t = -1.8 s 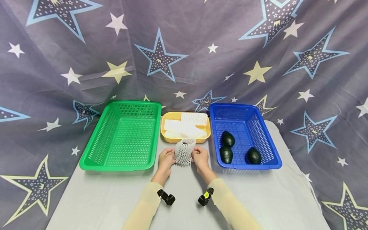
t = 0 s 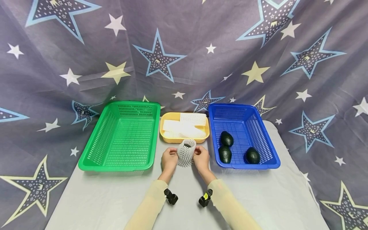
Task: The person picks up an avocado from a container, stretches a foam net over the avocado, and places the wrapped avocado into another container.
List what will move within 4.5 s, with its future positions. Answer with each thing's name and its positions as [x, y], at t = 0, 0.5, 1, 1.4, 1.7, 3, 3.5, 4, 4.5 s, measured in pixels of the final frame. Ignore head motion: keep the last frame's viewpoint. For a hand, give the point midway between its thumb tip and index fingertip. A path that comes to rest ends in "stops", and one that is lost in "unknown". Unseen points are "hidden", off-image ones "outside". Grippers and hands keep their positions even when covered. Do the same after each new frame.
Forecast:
avocado wrapped in white foam net: [186, 154] [187, 154] [187, 153] [183, 150] [180, 151] [185, 146] [185, 143] [182, 140] [171, 131]
left hand: [173, 151] [175, 151] [175, 150] [174, 146] [175, 147] [179, 143] [179, 142] [175, 139] [164, 131]
right hand: [188, 150] [189, 154] [188, 153] [186, 153] [185, 153] [187, 143] [187, 142] [184, 138] [175, 131]

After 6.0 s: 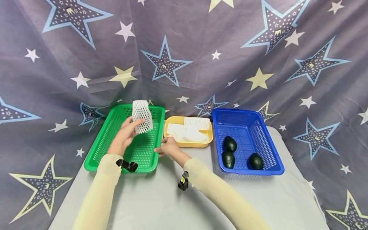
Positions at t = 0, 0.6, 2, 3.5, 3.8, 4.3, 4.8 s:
avocado wrapped in white foam net: [142, 118] [146, 119] [151, 126] stops
left hand: [138, 117] [145, 120] [146, 128] [142, 121] [147, 113] [185, 122] [207, 142]
right hand: [153, 146] [152, 148] [153, 148] [152, 148] [162, 139] [199, 119] [219, 118]

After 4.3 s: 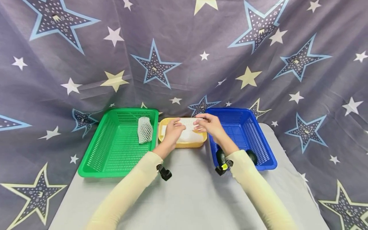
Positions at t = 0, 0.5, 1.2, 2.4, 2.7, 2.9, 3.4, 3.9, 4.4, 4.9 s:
dark green avocado: [224, 142] [224, 142] [224, 142] [224, 142] [224, 142] [224, 142] [224, 142] [225, 142] [230, 137] [230, 130]
left hand: [178, 123] [201, 142] [207, 146] [208, 147] stops
right hand: [191, 119] [211, 117] [217, 127] [216, 136] [217, 138] [217, 140] [217, 142] [217, 141] [222, 135] [223, 128]

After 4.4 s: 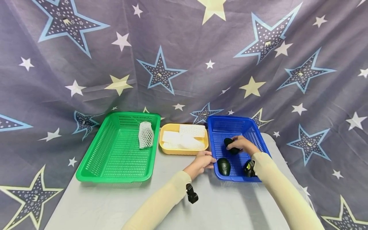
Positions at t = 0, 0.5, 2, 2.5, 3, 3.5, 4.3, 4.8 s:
dark green avocado: [232, 146] [232, 139] [211, 146] [202, 151] [194, 154] [191, 153] [187, 159] [185, 164]
left hand: [210, 158] [211, 157] [197, 146] [192, 142] [184, 146] [180, 146] [176, 153] [175, 158]
right hand: [224, 144] [225, 137] [205, 145] [195, 150] [190, 150] [192, 149] [187, 156] [185, 159]

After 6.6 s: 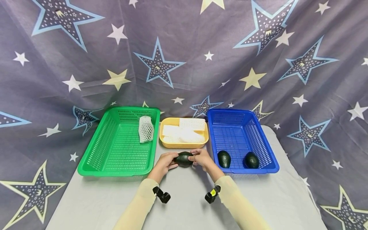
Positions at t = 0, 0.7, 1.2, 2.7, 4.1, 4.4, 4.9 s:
left hand: [173, 154] [174, 153] [174, 153] [174, 153] [174, 151] [174, 151] [169, 141]
right hand: [184, 154] [185, 153] [185, 153] [188, 133] [194, 129] [195, 126] [189, 126]

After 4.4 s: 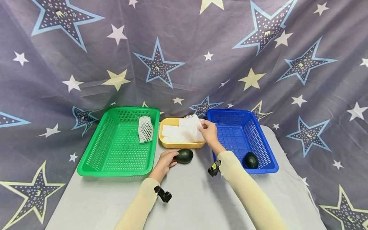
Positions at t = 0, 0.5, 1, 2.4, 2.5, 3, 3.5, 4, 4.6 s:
white foam net: [191, 130] [189, 133] [189, 141] [177, 143] [176, 145] [176, 147] [178, 144] [179, 145] [187, 146]
left hand: [173, 151] [169, 142] [178, 139] [177, 140] [179, 141] stops
right hand: [194, 126] [189, 126] [185, 137] [185, 140] stops

